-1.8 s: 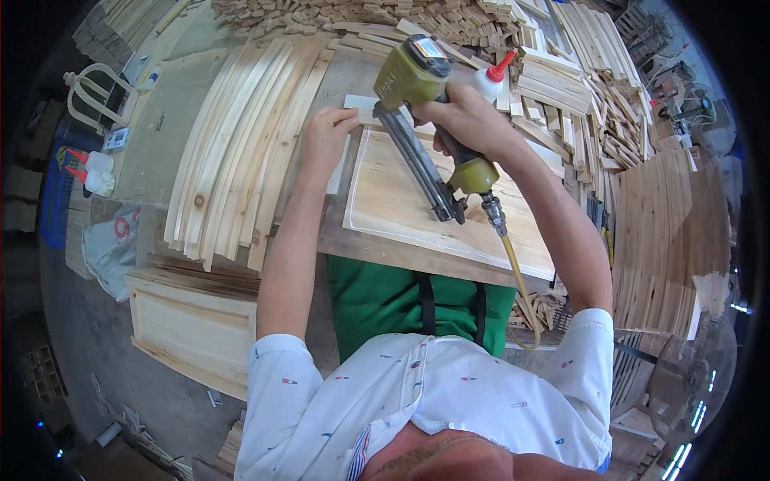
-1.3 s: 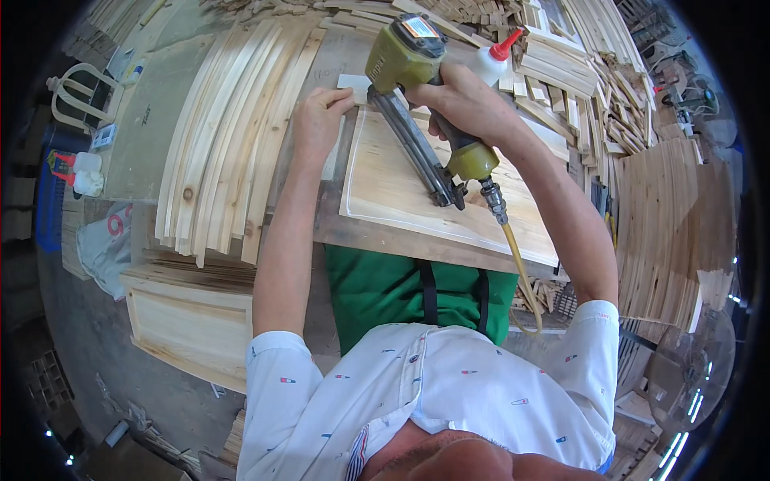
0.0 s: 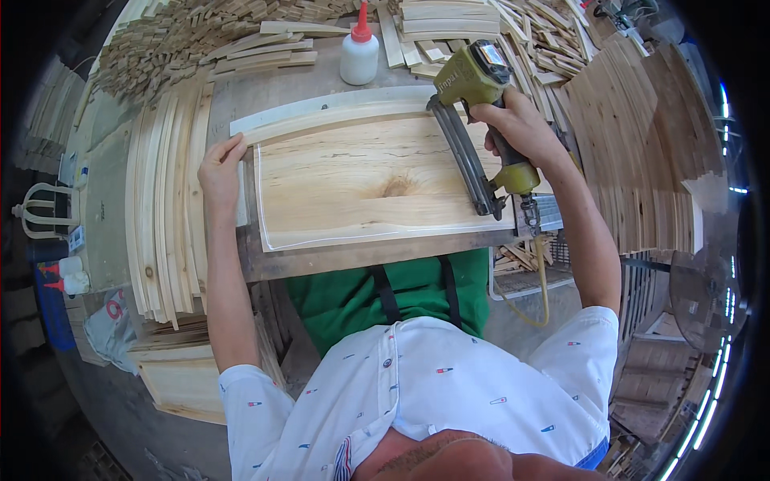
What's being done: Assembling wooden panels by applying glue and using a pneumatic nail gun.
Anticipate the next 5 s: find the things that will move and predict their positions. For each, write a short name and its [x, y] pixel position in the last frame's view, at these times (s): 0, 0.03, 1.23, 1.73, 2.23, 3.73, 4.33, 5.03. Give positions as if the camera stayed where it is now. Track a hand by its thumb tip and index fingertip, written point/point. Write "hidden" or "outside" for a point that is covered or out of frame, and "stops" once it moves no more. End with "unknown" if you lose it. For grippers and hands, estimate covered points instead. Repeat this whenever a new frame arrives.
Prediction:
olive-green pneumatic nail gun: [484, 114] [481, 113] [474, 120] [469, 118] [454, 117] [549, 171] [540, 174] [546, 166]
short wooden strip: hidden hidden [334, 34] [316, 23] [294, 58] [311, 59] stops
short wooden strip: hidden hidden outside outside outside outside outside [453, 64]
left hand: [241, 145]/[239, 136] [241, 145]/[238, 136] [319, 37]/[309, 28] [295, 44]/[289, 42] [280, 75]/[275, 60] [265, 88]/[265, 70] [433, 16]/[435, 12] [424, 88]/[417, 74]
right hand: [475, 111]/[480, 116] [474, 112]/[479, 115] [468, 121]/[477, 120] [463, 120]/[476, 121] [449, 113]/[460, 109] [548, 167]/[544, 167] [535, 168]/[539, 170] [541, 164]/[542, 169]

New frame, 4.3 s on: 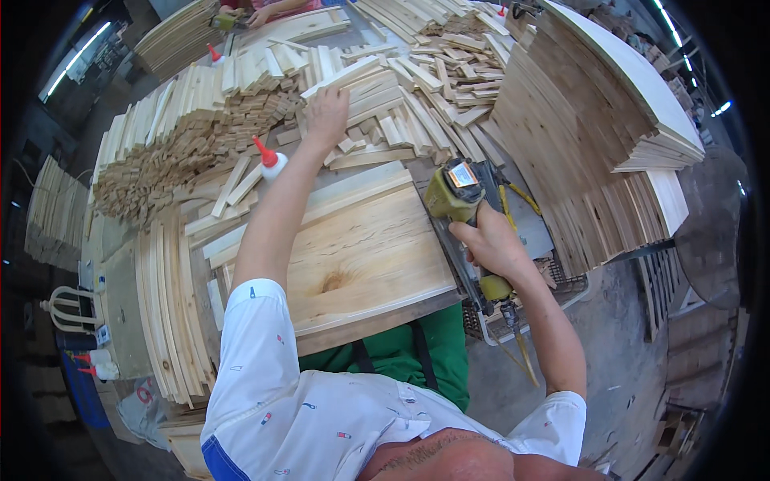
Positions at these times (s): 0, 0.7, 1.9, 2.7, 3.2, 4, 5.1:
olive-green pneumatic nail gun: [467, 226] [470, 216] [472, 217] [481, 216] [458, 182] [459, 197] [500, 275]
short wooden strip: [340, 77] [359, 150] [426, 220] stops
left hand: [342, 102]/[343, 97] [343, 180]/[337, 168] [434, 258]/[426, 223] [443, 279]/[428, 224] [445, 277]/[422, 216] [445, 276]/[418, 214] [277, 207]/[272, 194]
right hand: [455, 224]/[468, 220] [460, 218]/[470, 219] [462, 217]/[471, 221] [474, 211]/[479, 216] [448, 177]/[454, 180] [451, 196]/[458, 204] [499, 276]/[505, 277]

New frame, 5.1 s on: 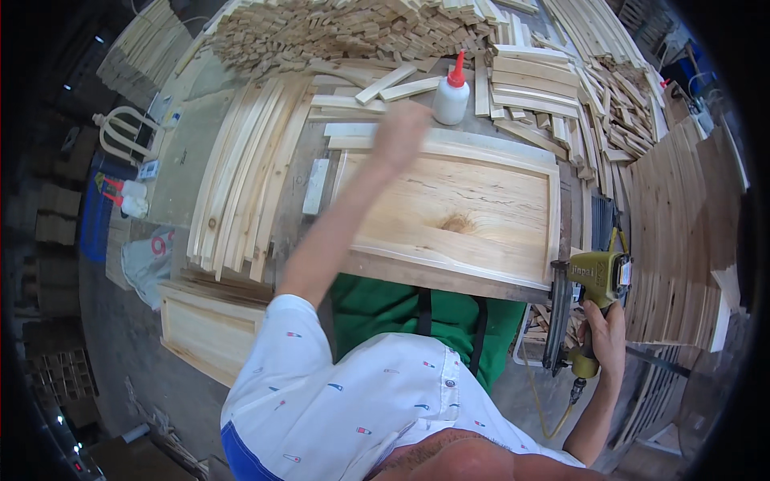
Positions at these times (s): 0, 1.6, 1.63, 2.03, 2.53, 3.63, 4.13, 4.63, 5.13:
short wooden strip: [410, 88] [341, 183] [341, 183] [336, 188] stops
long wooden strip with knots: hidden hidden hidden hidden [280, 167] [320, 180] [421, 257] [433, 276] [433, 266]
left hand: [427, 127]/[428, 113] [339, 205]/[330, 179] [339, 204]/[330, 179] [327, 182]/[317, 167] [283, 163]/[273, 153] [305, 199]/[312, 191] [385, 268]/[395, 249] [414, 282]/[432, 268] [446, 279]/[461, 266]

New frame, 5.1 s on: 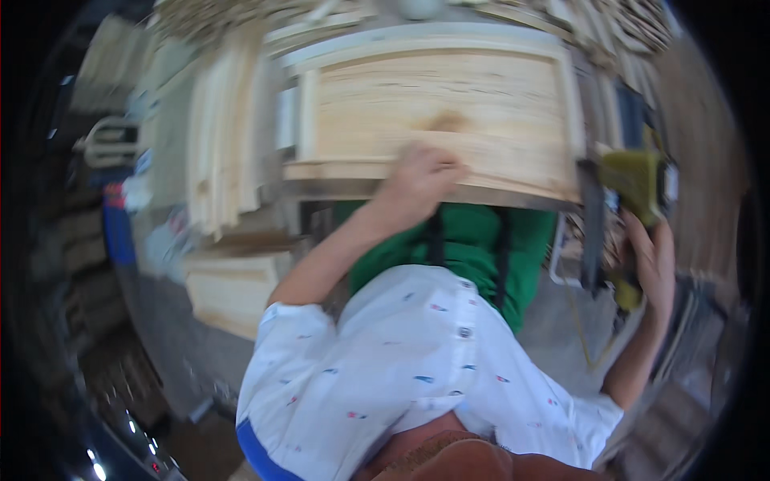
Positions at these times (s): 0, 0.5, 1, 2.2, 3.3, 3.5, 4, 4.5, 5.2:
olive-green pneumatic nail gun: [623, 216] [620, 204] [616, 206] [624, 231] [626, 184] [626, 184] [627, 178] [344, 56] [322, 108]
long wooden strip with knots: [427, 177] [426, 171] [425, 173] [430, 174] [421, 177] [420, 175] [425, 171] [425, 171] [403, 169]
left hand: [445, 189]/[459, 171] [447, 185]/[460, 168] [470, 187]/[483, 167] [512, 190]/[528, 169] [423, 191]/[420, 144] [421, 189]/[416, 142] [318, 180]/[307, 138] [324, 187]/[313, 144] [324, 184]/[291, 120]
right hand: [625, 211]/[625, 217] [625, 209]/[624, 208] [617, 207]/[620, 217] [619, 238]/[623, 242] [638, 174]/[632, 186] [636, 175]/[630, 185] [635, 167]/[633, 181] [331, 59]/[351, 55] [310, 119]/[331, 109]

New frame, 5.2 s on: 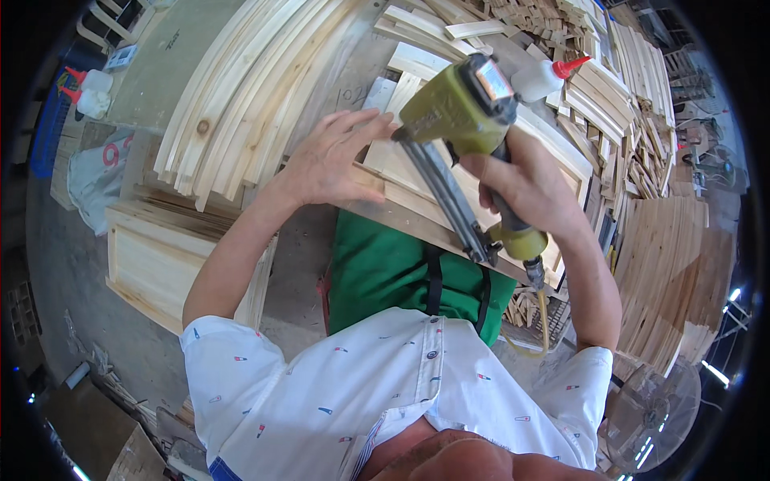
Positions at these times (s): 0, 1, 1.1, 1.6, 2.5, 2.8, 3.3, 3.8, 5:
olive-green pneumatic nail gun: [473, 150] [498, 232] [516, 251] [550, 290] [611, 285] [599, 250] [602, 248] [597, 260] [597, 260]
wooden panel with a large dark knot: [463, 186] [463, 186] [463, 186] [463, 186] [463, 186] [463, 186] [463, 186] [468, 163] [191, 273]
short wooden strip: [574, 222] [574, 222] [574, 222] [574, 222] [574, 222] [574, 222] [574, 222] [569, 214] [256, 321]
long wooden strip with knots: [427, 210] [428, 207] [429, 210] [438, 215] [445, 228] [445, 228] [445, 228] [438, 210] [178, 329]
long pale wooden strip: [496, 111] [496, 111] [496, 111] [496, 111] [496, 111] [496, 111] [496, 111] [495, 113] [183, 220]
left hand: [378, 200]/[391, 119] [375, 196]/[392, 126] [374, 197]/[391, 125] [368, 193]/[384, 121] [346, 186]/[343, 137] [345, 186]/[344, 140] [341, 185]/[341, 138] [446, 269]/[445, 244] [164, 327]/[162, 321]
right hand: [471, 158]/[472, 154] [492, 251]/[500, 237] [510, 271]/[516, 261] [546, 304]/[548, 304] [604, 284]/[607, 286] [591, 257]/[609, 253] [586, 246]/[608, 241] [555, 235]/[567, 221] [255, 265]/[247, 245]

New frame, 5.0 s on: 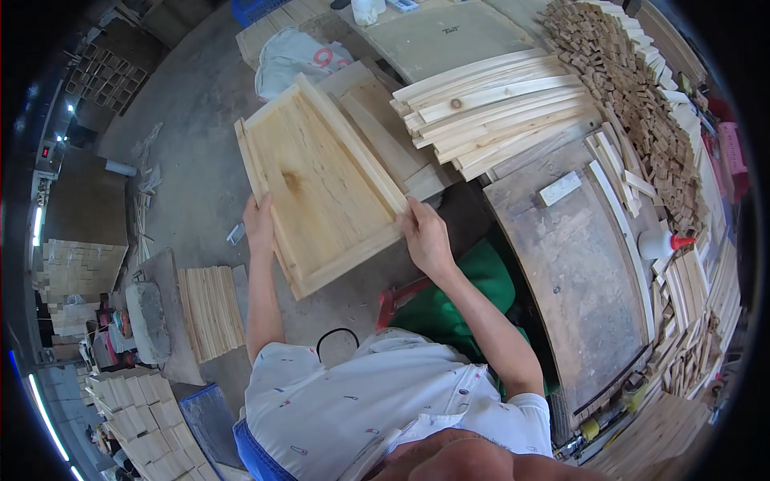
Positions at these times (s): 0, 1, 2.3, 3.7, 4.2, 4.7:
pale wooden panel with small knots: hidden hidden [644, 304] [593, 309] [603, 318] [603, 318]
white glue bottle with red nozzle: [657, 244] [657, 244] [657, 244] [657, 244] [644, 208] [655, 204]
left hand: [269, 194]/[268, 189] [467, 155]/[471, 139] [565, 159]/[567, 139] [513, 230]/[533, 213] [661, 205]/[661, 174] [657, 212]/[661, 183]
right hand: [403, 217]/[408, 199] [597, 328]/[603, 315] [618, 416]/[631, 390] [568, 385]/[559, 377] [543, 377]/[537, 369] [554, 355]/[549, 349]

